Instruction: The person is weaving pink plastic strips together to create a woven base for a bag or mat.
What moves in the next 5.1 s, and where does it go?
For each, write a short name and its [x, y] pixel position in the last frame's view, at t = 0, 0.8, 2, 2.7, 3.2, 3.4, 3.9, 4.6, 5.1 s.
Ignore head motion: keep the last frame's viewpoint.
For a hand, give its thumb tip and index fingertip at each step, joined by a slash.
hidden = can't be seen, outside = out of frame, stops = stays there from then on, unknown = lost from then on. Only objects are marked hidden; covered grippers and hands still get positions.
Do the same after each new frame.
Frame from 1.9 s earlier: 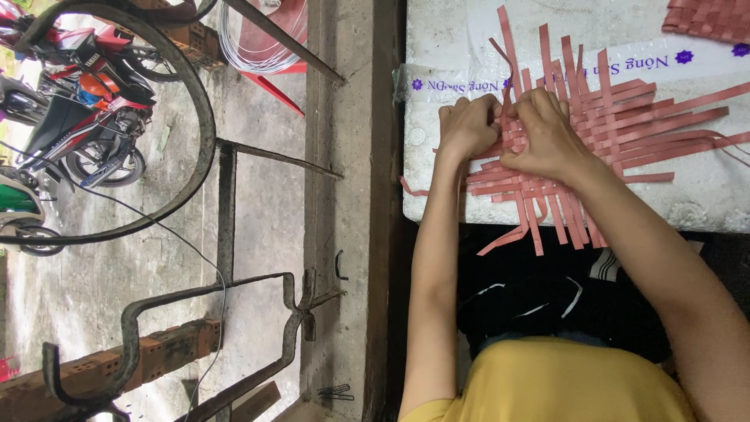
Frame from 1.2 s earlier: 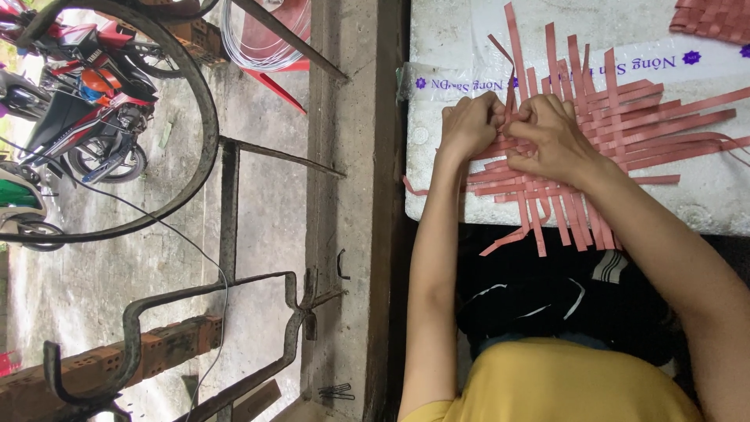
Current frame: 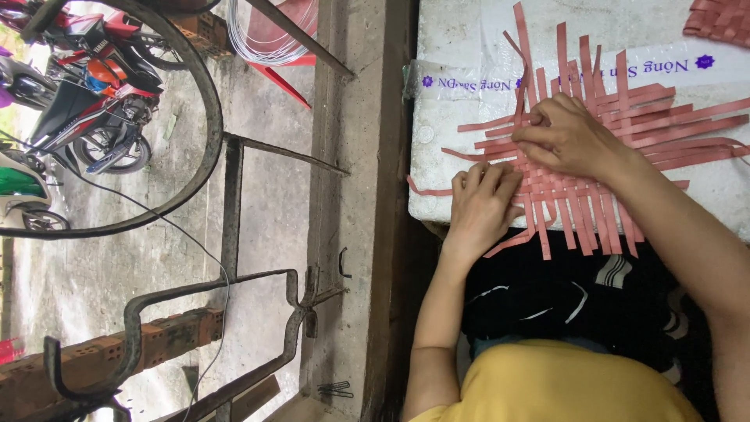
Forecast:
left hand: [516, 206]/[518, 173] [525, 191]/[526, 194] [529, 199]/[518, 164] [534, 203]/[523, 166] [524, 148]/[521, 108] [542, 134]/[533, 100] [548, 136]/[548, 97] [547, 131]/[541, 106] [547, 130]/[542, 108]
right hand: [524, 151]/[517, 139] [519, 161]/[516, 138] [530, 138]/[517, 139] [535, 131]/[510, 117] [558, 102]/[543, 100] [581, 96]/[564, 86] [586, 116]/[579, 95] [587, 113]/[568, 99] [589, 118]/[579, 99]

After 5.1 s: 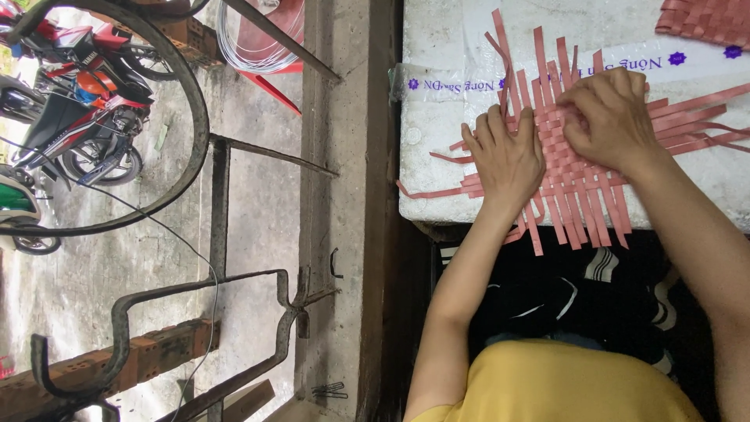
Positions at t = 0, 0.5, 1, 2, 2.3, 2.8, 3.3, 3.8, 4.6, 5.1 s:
left hand: [530, 131]/[524, 110] [525, 141]/[533, 115] [526, 149]/[533, 115] [525, 137]/[525, 107] [525, 140]/[526, 109] [498, 132]/[495, 116] [498, 126]/[494, 128] [505, 143]/[510, 120] [559, 126]/[554, 108] [581, 136]/[561, 105]
right hand: [570, 118]/[560, 100] [573, 119]/[564, 107] [571, 117]/[564, 111] [567, 124]/[552, 106] [567, 125]/[553, 107] [565, 125]/[541, 105] [560, 124]/[540, 112] [560, 122]/[528, 112] [589, 100]/[576, 73] [602, 124]/[596, 93]

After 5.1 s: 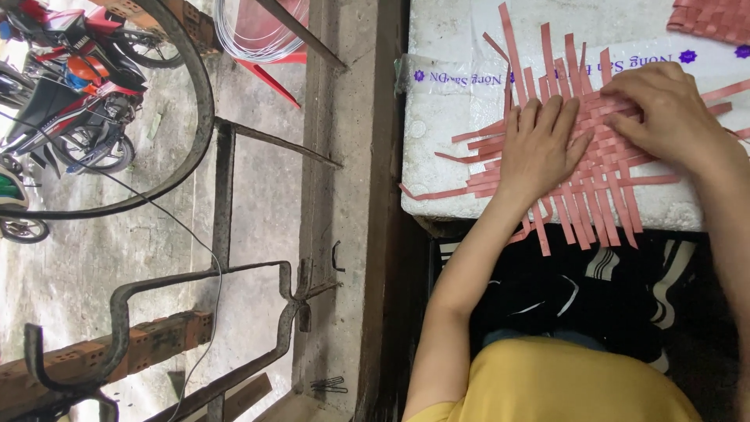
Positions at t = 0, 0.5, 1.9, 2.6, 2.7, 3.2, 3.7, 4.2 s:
right hand: [610, 121]/[606, 90] [621, 104]/[623, 84] [623, 74]/[614, 74] [618, 74]/[618, 72] [622, 73]/[620, 74] [618, 86]/[614, 76] stops

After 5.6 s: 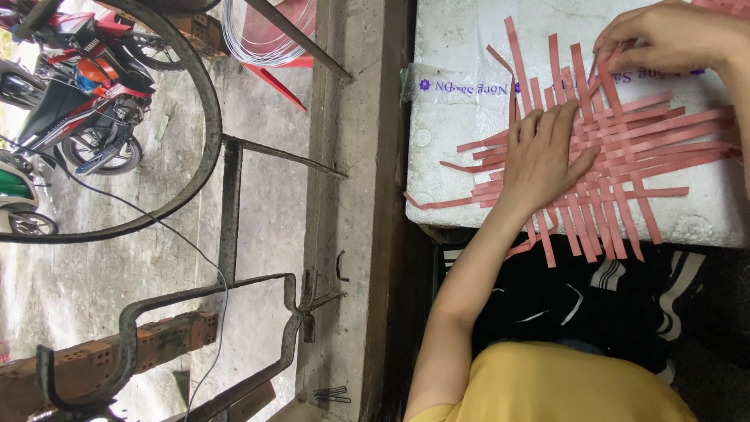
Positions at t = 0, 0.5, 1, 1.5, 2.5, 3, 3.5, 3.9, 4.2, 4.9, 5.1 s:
right hand: [611, 65]/[601, 61] [593, 48]/[589, 68] [582, 37]/[592, 47] [556, 55]/[555, 67] [597, 39]/[583, 48] [596, 40]/[573, 51] [594, 68]/[558, 60] [604, 45]/[584, 53] [640, 48]/[620, 49] [650, 63]/[634, 78] [635, 74]/[637, 74]

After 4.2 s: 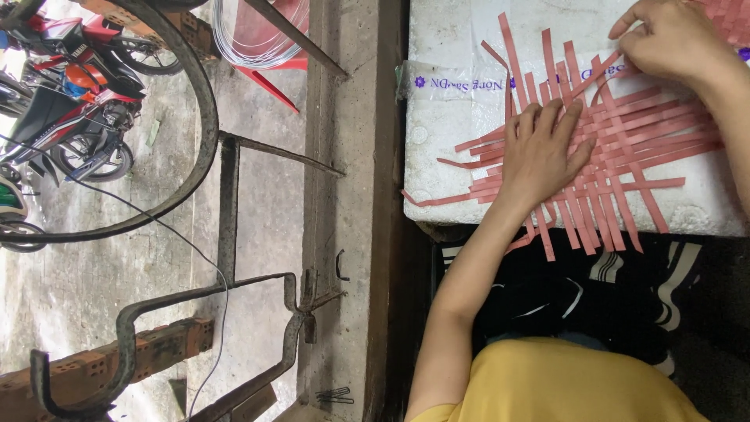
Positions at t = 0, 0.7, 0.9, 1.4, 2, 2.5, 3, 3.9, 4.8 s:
left hand: [592, 141]/[575, 101] [593, 140]/[574, 97] [592, 140]/[573, 100] [595, 139]/[573, 108] [593, 139]/[573, 105] [594, 140]/[577, 101] [592, 142]/[575, 104] [599, 143]/[587, 107] [517, 138]/[524, 111]
right hand: [633, 41]/[613, 42] [643, 56]/[627, 71] [628, 67]/[630, 67] [612, 125]/[614, 90] [645, 174]/[647, 160] [656, 185]/[645, 167] [651, 144]/[639, 124] [634, 165]/[619, 147] [593, 127]/[591, 104]

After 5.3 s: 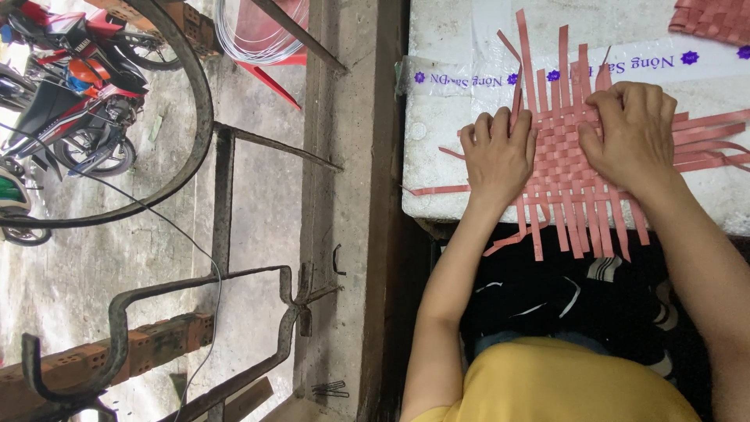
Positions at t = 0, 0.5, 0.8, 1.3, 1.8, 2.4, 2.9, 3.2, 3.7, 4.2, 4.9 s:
left hand: [533, 126]/[524, 113] [527, 127]/[520, 112] [527, 128]/[512, 113] [523, 141]/[530, 112] [561, 131]/[565, 111] [599, 127]/[598, 98] [602, 133]/[602, 99] [606, 139]/[604, 106] [555, 208]/[571, 143] [552, 211]/[575, 139] [553, 189]/[572, 139]
right hand: [584, 126]/[593, 101] [586, 122]/[592, 105] [581, 125]/[591, 102] [584, 126]/[591, 107] [603, 122]/[602, 115] [669, 105]/[657, 98] [624, 194]/[645, 194] [631, 179]/[643, 190] [609, 195]/[646, 196] [597, 191]/[626, 185] [582, 195]/[596, 190]

